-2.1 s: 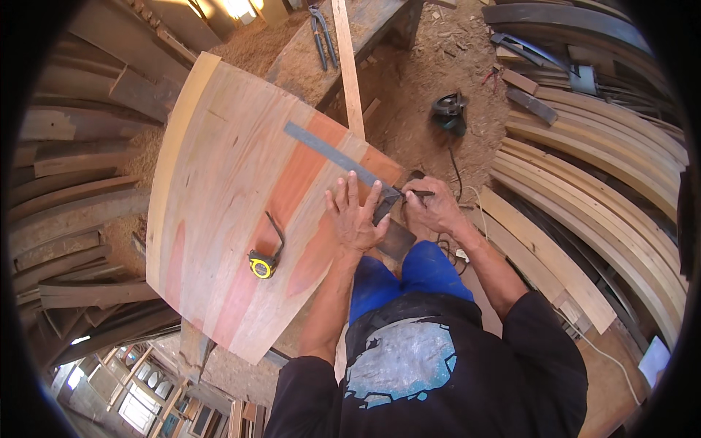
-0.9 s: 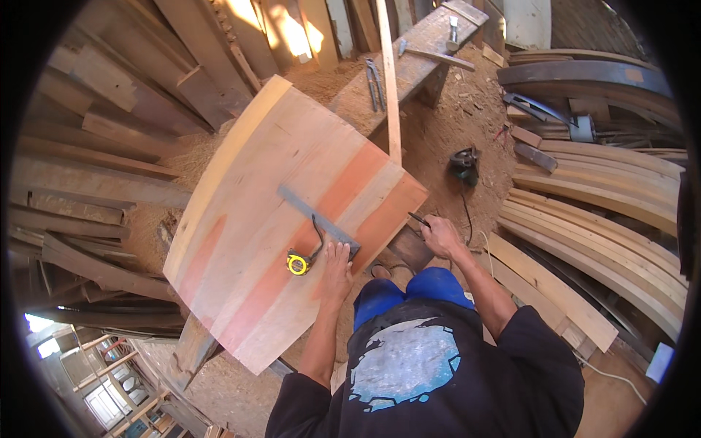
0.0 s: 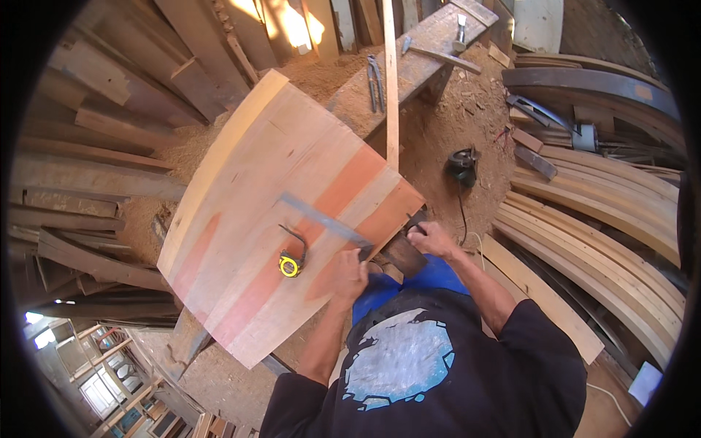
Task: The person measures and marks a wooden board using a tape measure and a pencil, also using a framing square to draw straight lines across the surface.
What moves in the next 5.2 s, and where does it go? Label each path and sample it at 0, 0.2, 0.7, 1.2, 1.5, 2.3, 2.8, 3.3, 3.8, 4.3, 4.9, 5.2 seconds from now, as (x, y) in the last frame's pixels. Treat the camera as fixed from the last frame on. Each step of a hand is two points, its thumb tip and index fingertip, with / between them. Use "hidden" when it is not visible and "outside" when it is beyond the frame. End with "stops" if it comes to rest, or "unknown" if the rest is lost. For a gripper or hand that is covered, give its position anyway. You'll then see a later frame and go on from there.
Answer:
metal framing square: (331, 224) (373, 213) (378, 197) (377, 191) (377, 191) (378, 190) (377, 188) (381, 190) (376, 187) (377, 192) (380, 170) (294, 158)
dark pencil: (416, 226) (416, 232) (419, 228) (420, 216) (420, 215) (411, 190) (376, 164) (433, 215) (383, 174) (426, 211) (443, 156) (381, 153)
left hand: (365, 264)/(359, 249) (404, 257)/(399, 240) (401, 246)/(401, 212) (405, 243)/(405, 210) (405, 242)/(405, 209) (407, 242)/(405, 211) (408, 243)/(407, 211) (407, 243)/(406, 211) (409, 244)/(406, 213) (407, 246)/(405, 214) (371, 220)/(372, 199) (253, 159)/(249, 151)
right hand: (411, 237)/(413, 237) (408, 242)/(407, 243) (409, 231)/(407, 234) (411, 225)/(410, 227) (413, 222)/(412, 224) (413, 189)/(411, 186) (376, 167)/(372, 162) (431, 217)/(426, 214) (377, 174)/(371, 165) (420, 212)/(417, 209) (435, 154)/(439, 156) (378, 154)/(383, 151)

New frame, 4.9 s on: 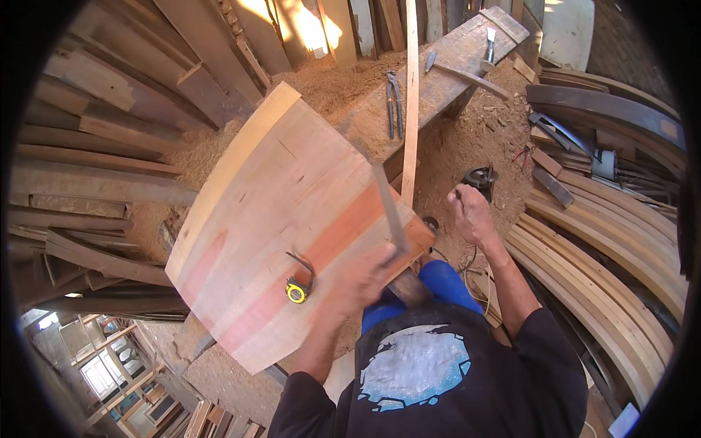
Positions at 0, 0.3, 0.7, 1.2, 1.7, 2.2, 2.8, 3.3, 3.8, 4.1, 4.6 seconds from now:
metal framing square: (390, 211) (302, 184) (277, 147) (294, 128) (294, 126) (293, 126) (293, 127) (302, 131) stops
dark pencil: (458, 197) (393, 187) (357, 178) (321, 151) (320, 154) (319, 154) (319, 153) (327, 117) (280, 97) (296, 113) (331, 149)
left hand: (377, 264)/(380, 242) (259, 184)/(255, 174) (242, 132)/(239, 119) (270, 125)/(270, 110) (273, 126)/(275, 112) (274, 126)/(275, 111) (274, 126)/(275, 111) (274, 127)/(275, 111) (273, 125)/(276, 112) (281, 129)/(274, 112) (293, 130)/(272, 109)
right hand: (450, 195)/(454, 196) (390, 188)/(395, 185) (355, 188)/(357, 178) (324, 161)/(323, 142) (324, 158)/(320, 144) (324, 158)/(320, 145) (323, 158)/(320, 145) (312, 118)/(316, 113) (277, 99)/(277, 94) (293, 115)/(292, 113) (329, 150)/(324, 144)

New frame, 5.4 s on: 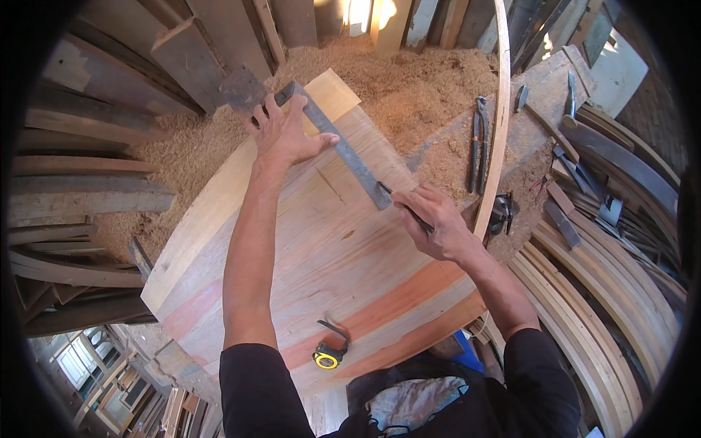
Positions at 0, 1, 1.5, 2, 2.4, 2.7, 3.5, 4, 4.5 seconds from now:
metal framing square: (338, 143) (390, 176) (453, 150) (458, 156) stops
yellow and black tape measure: (326, 357) (326, 357) (326, 357) (337, 342) (378, 357) (379, 358) (475, 275) (307, 276) (270, 255)
dark pencil: (409, 210) hidden hidden hidden hidden hidden (526, 237) (381, 212) (330, 195)
left hand: (330, 143)/(300, 102) (398, 213)/(402, 209) (347, 321)/(311, 310) (352, 328)/(326, 316) (359, 334)/(362, 321) (366, 338)/(364, 335) (212, 359)/(216, 355) (328, 274)/(293, 285) (328, 276)/(292, 286)
right hand: (407, 215)/(400, 202) (437, 242)/(440, 215) (478, 191)/(478, 186) (425, 294)/(425, 271) (380, 360)/(377, 325) (374, 363)/(376, 330) (456, 244)/(468, 227) (315, 242)/(327, 225) (279, 237)/(286, 217)

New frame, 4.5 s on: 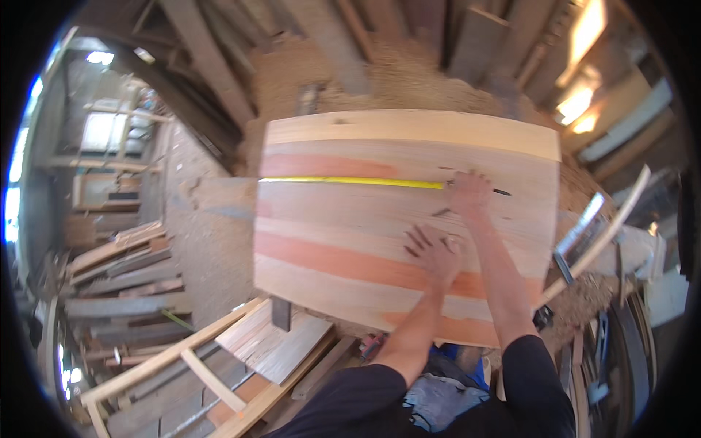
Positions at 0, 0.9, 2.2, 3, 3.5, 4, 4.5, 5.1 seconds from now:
yellow and black tape measure: (455, 186) (565, 197) (561, 181) (564, 182) (549, 222) (522, 302) (513, 332) (535, 333)
dark pencil: (499, 192) (590, 211) hidden (590, 199) hidden hidden hidden (562, 337)
left hand: (447, 240)/(417, 226) (432, 243)/(404, 228) (433, 245)/(405, 231) (431, 244)/(402, 229) (434, 242)/(405, 229) (420, 294)/(403, 270) (341, 304)/(341, 304) (331, 297)/(336, 295)
right hand: (447, 187)/(459, 180) (553, 197)/(560, 193) (553, 181)/(559, 178) (552, 180)/(559, 176) (538, 220)/(546, 220) (519, 294)/(528, 290) (511, 323)/(519, 317) (527, 327)/(536, 319)

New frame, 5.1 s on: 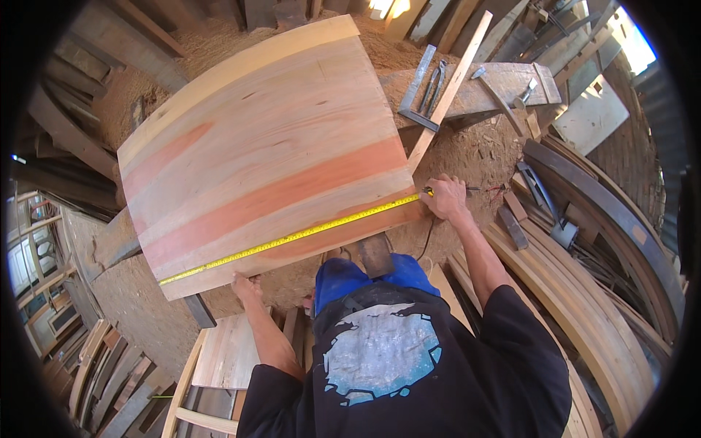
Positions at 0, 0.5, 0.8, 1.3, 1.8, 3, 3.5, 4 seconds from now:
yellow and black tape measure: (428, 193) (424, 192) (425, 195) (419, 175) (405, 119) (464, 94) (470, 91) (398, 92)
dark pencil: (471, 188) hidden hidden hidden (446, 133) hidden hidden (389, 117)
left hand: (231, 271)/(237, 269) (229, 272)/(237, 270) (230, 272)/(238, 270) (267, 206)/(239, 205) (290, 140)/(256, 147) (281, 147)/(248, 150) (281, 149)/(248, 153) (283, 143)/(253, 145)
right hand: (423, 197)/(429, 186) (420, 196)/(426, 185) (420, 198)/(426, 187) (411, 179)/(419, 173) (396, 119)/(407, 116) (456, 90)/(475, 92) (459, 90)/(475, 87) (416, 79)/(391, 74)

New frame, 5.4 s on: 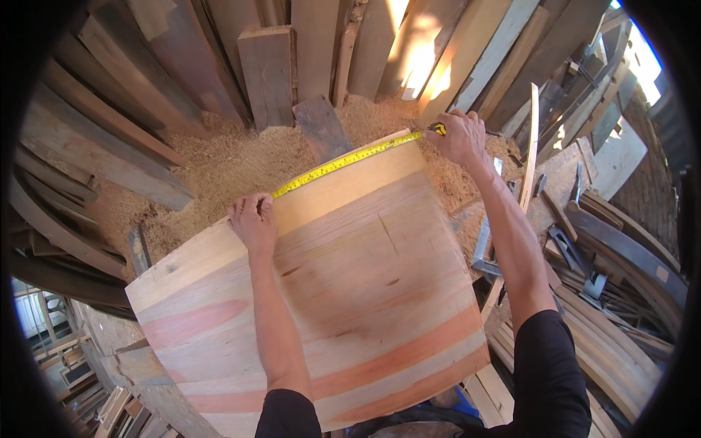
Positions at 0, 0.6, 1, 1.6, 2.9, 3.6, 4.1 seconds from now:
yellow and black tape measure: (437, 130) (429, 127) (420, 131) (405, 136) stops
left hand: (269, 199)/(266, 200) (266, 199)/(263, 201) (275, 192)/(273, 193) (280, 190)/(278, 189) (297, 183)/(294, 181) stops
right hand: (428, 135)/(439, 125) (422, 131)/(428, 127) (412, 134)/(412, 122) (396, 142)/(391, 135) stops

